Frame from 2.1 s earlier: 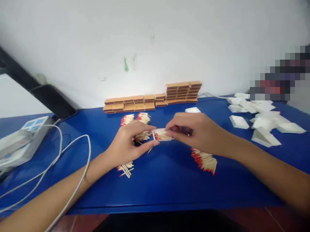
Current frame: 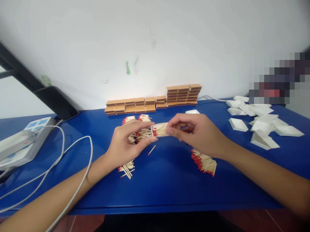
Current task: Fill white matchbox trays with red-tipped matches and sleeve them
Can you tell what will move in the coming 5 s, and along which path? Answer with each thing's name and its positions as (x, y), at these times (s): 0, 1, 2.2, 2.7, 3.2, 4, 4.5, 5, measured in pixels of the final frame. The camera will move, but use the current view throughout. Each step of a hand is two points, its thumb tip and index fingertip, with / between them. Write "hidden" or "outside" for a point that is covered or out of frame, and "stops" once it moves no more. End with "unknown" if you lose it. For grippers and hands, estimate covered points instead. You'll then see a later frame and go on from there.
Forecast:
white matchbox tray with matches: (160, 130) (158, 130) (159, 132) (162, 138) stops
few red-tipped matches: hidden (189, 139) (186, 138) (163, 136) hidden hidden hidden hidden
pinch of red-tipped matches: hidden hidden hidden hidden hidden (190, 141) (188, 141) (182, 140)
left hand: (157, 139)/(155, 125) (154, 138)/(154, 125) (156, 140)/(155, 127) (159, 146)/(159, 132) stops
right hand: (164, 132)/(168, 133) (191, 142)/(192, 138) (195, 143)/(197, 142) (169, 141)/(171, 139) (170, 136)/(170, 137) (198, 150)/(193, 141) (193, 143)/(198, 143) (191, 143)/(193, 144)

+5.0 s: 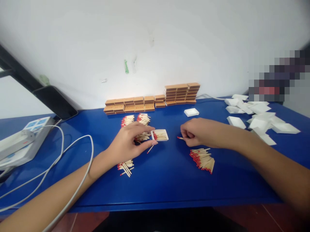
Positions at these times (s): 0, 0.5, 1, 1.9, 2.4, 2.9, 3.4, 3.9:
pinch of red-tipped matches: (181, 138) (173, 134) (169, 134) (168, 129) (168, 129) (168, 128) stops
right hand: (190, 141)/(192, 142) (180, 138)/(183, 137) (177, 137)/(177, 137) (175, 131)/(175, 132) (175, 133)/(175, 133) (175, 131)/(176, 132) stops

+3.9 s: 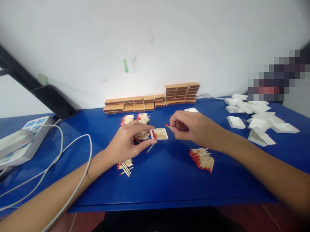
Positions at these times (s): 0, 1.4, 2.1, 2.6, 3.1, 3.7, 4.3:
pinch of red-tipped matches: (168, 126) (163, 135) stops
right hand: (173, 130)/(175, 129) (170, 138)/(169, 139) stops

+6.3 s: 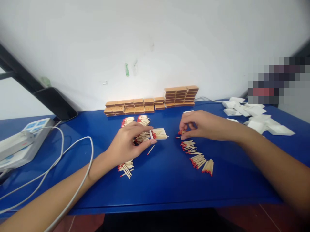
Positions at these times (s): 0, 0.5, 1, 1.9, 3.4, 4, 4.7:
white matchbox tray with matches: (158, 134) (159, 135) (162, 139) (164, 143) (164, 145) (164, 144) (160, 137)
small bunch of red-tipped matches: (183, 133) (180, 133) (172, 136) (170, 137) (168, 140) (169, 138) (182, 117)
left hand: (155, 141)/(155, 130) (156, 142)/(155, 131) (159, 147)/(159, 133) (161, 151)/(162, 137) (162, 153)/(162, 138) (162, 153)/(162, 138) (157, 144)/(157, 132)
right hand: (180, 138)/(185, 135) (176, 136)/(180, 135) (169, 141)/(170, 140) (168, 143)/(168, 143) (166, 144)/(167, 145) (166, 141)/(168, 143) (180, 119)/(179, 122)

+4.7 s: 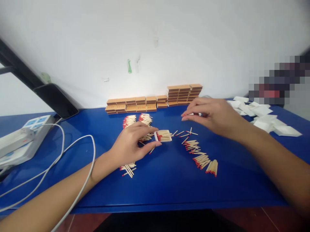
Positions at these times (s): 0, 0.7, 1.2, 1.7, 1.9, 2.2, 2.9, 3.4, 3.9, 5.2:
white matchbox tray with matches: (163, 136) (163, 136) (164, 136) (164, 136) (164, 136) (164, 136) (164, 136) (163, 136) (169, 141) (163, 132)
small bunch of red-tipped matches: (187, 115) (176, 124) (177, 130) (175, 131) (175, 131) (174, 131) (174, 132) (174, 133) (172, 131) (164, 130)
left hand: (161, 144)/(160, 130) (160, 144)/(161, 130) (160, 144)/(162, 131) (160, 145)/(161, 131) (160, 144)/(161, 131) (160, 144)/(161, 130) (160, 145)/(160, 131) (159, 144)/(161, 131) (165, 151)/(166, 134) (160, 141)/(159, 126)
right hand: (184, 118)/(183, 121) (177, 127)/(173, 129) (176, 131)/(175, 134) (174, 134)/(175, 135) (174, 134)/(175, 135) (173, 134)/(173, 135) (173, 135)/(173, 136) (172, 135)/(174, 137) (170, 133)/(169, 132) (173, 131)/(175, 131)

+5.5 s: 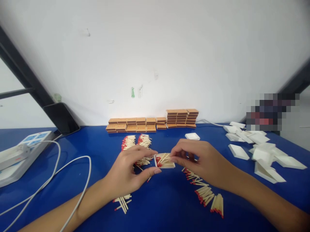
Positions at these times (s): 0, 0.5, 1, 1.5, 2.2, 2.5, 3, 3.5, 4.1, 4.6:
white matchbox tray with matches: (165, 160) (167, 166) (164, 161) (165, 163) (165, 165) (165, 164) (163, 160) (157, 150) (159, 153) (160, 154)
left hand: (160, 171)/(161, 155) (162, 176)/(163, 159) (159, 171)/(159, 156) (159, 173)/(161, 157) (160, 174)/(161, 158) (159, 173)/(160, 157) (158, 169)/(159, 154) (152, 157)/(151, 146) (155, 161)/(154, 148) (156, 163)/(155, 149)
right hand: (171, 158)/(173, 161) (171, 161)/(175, 165) (171, 157)/(173, 162) (169, 168)/(163, 160) (170, 164)/(171, 167) (170, 164)/(173, 166) (168, 165)/(171, 170) (189, 136)/(191, 139) (183, 155)/(184, 156) (180, 158)/(181, 157)

